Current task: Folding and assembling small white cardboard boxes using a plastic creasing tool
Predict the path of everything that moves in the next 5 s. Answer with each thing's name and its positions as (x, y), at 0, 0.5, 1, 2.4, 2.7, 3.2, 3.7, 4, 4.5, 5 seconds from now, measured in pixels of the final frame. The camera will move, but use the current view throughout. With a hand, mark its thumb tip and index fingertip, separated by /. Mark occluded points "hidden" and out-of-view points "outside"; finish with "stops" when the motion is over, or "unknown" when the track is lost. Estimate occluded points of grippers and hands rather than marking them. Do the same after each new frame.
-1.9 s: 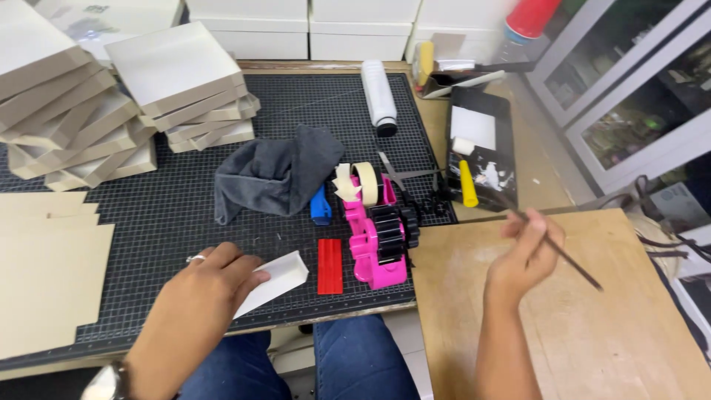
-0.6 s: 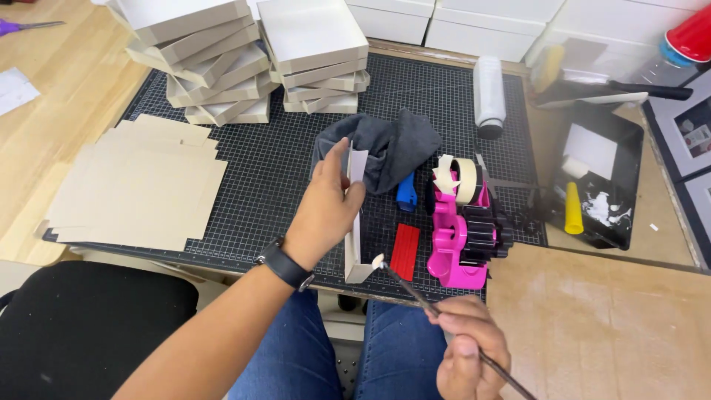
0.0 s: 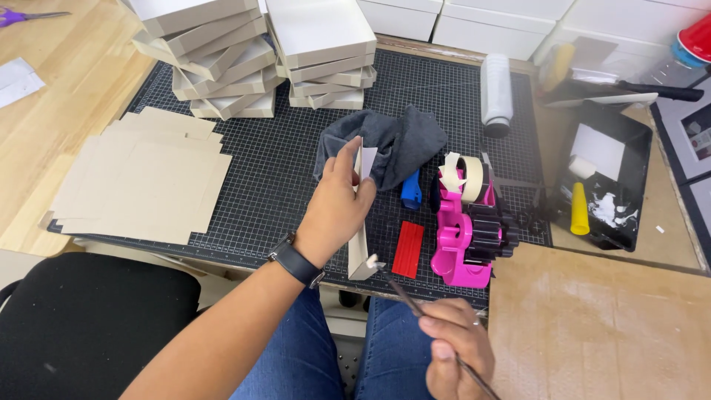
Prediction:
thin glue brush: (439, 333) (443, 333) (436, 336) (443, 334) (444, 334) (534, 322) (609, 243) (604, 239) stops
right hand: (442, 344)/(426, 324) (449, 348)/(434, 327) (441, 350)/(423, 328) (453, 356)/(437, 333) (455, 356)/(438, 333) (534, 318)/(527, 313) (605, 254)/(609, 238) (552, 274)/(552, 273) (369, 282)/(368, 262) (395, 181)/(420, 147)

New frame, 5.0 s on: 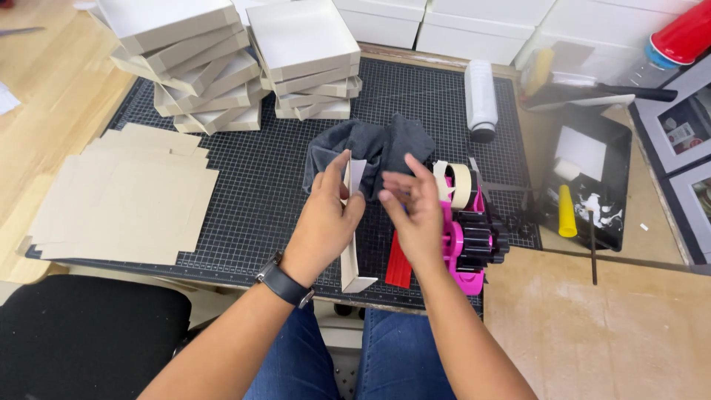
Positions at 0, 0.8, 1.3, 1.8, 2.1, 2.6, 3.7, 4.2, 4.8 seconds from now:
white cardboard box: (352, 227) (317, 224) (307, 244) (302, 247) (303, 246) (306, 247) (305, 244) (307, 240) (309, 236)
left hand: (353, 194)/(344, 156) (311, 194)/(315, 163) (315, 223)/(346, 213) (347, 231)/(360, 217) (352, 230)/(356, 226) (353, 232)/(352, 232) (363, 238)/(354, 244) (365, 243)/(365, 231) (362, 240)/(368, 227)
right hand: (383, 193)/(407, 158) (357, 187)/(372, 166) (359, 181)/(366, 175) (359, 187)/(379, 136) (388, 199)/(386, 219) (379, 268)/(381, 232) (365, 269)/(374, 243) (364, 266)/(375, 240) (363, 263)/(375, 240)

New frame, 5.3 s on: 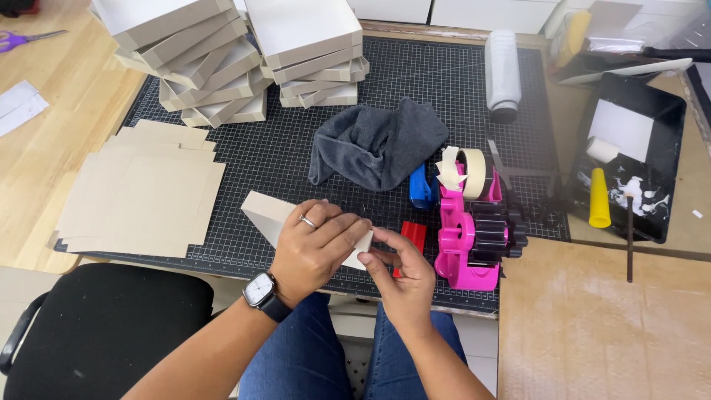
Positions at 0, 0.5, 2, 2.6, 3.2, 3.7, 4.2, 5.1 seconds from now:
left hand: (358, 235)/(368, 221) (355, 240)/(367, 223) (367, 243)/(374, 222) (368, 244)/(375, 221) (368, 242)/(380, 220) (370, 241)/(382, 221) (371, 241)/(383, 222) (372, 265)/(373, 220)

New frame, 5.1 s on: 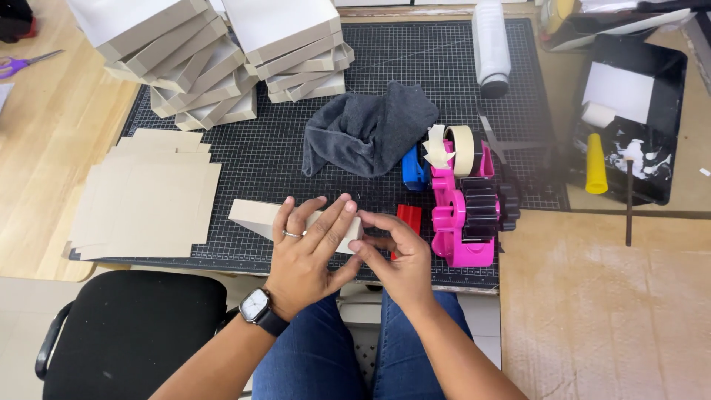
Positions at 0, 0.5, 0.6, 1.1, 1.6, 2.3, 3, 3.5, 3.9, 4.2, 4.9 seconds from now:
small piece of white tape: hidden hidden hidden hidden hidden hidden (471, 192) (368, 233) (361, 229) (357, 232) (355, 235)
right hand: (348, 243)/(360, 217) (347, 243)/(359, 216) (348, 244)/(360, 217) (534, 184)/(532, 167) (516, 170)/(510, 168) (511, 167)/(502, 177) (474, 188)/(486, 190) (379, 238)/(372, 208) (369, 222)/(367, 178) (365, 227)/(368, 176) (363, 228)/(364, 179)

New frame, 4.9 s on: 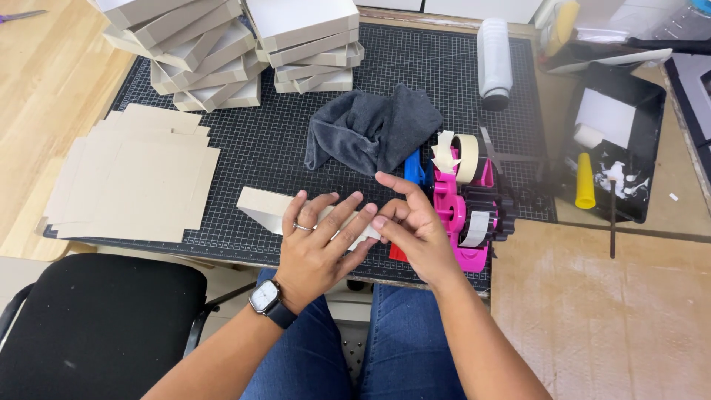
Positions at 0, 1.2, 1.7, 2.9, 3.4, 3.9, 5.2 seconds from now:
white cardboard box: (303, 219) (303, 221) (302, 221) (305, 217) (321, 258) (320, 286) (327, 290)
red plastic creasing tool: (398, 250) (398, 250) (398, 250) (398, 250) (387, 222) (385, 225) (332, 248)
left hand: (370, 236)/(376, 207) (359, 227)/(373, 205) (361, 224)/(373, 204) (360, 217)/(370, 196) (305, 208)/(320, 191) (299, 224)/(310, 224) (324, 236)/(339, 221)
right hand: (377, 222)/(381, 174) (371, 227)/(376, 202) (368, 224)/(373, 200) (373, 218)/(378, 213) (384, 236)/(380, 212) (388, 230)/(403, 195) (344, 249)/(342, 218)

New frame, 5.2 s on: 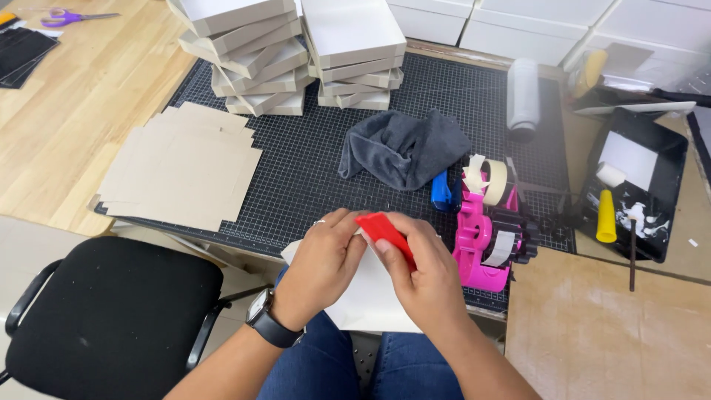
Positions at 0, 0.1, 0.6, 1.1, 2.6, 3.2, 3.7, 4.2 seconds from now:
white cardboard box: (362, 283) (363, 283) (366, 273) (338, 208) (369, 193) (373, 194) stops
red plastic creasing tool: (386, 237) (387, 238) (407, 223) stops
left hand: (365, 233)/(378, 222) (367, 232)/(380, 225) (351, 221)/(367, 201) (341, 162)/(332, 123) (380, 239)/(388, 220) (384, 238)/(395, 220) stops
right hand: (385, 245)/(385, 217) (387, 245)/(385, 219) (404, 228)/(410, 201) (351, 276)/(358, 246) (386, 240)/(379, 233) (387, 241)/(381, 234) (392, 243)/(397, 233) (390, 245)/(395, 237)

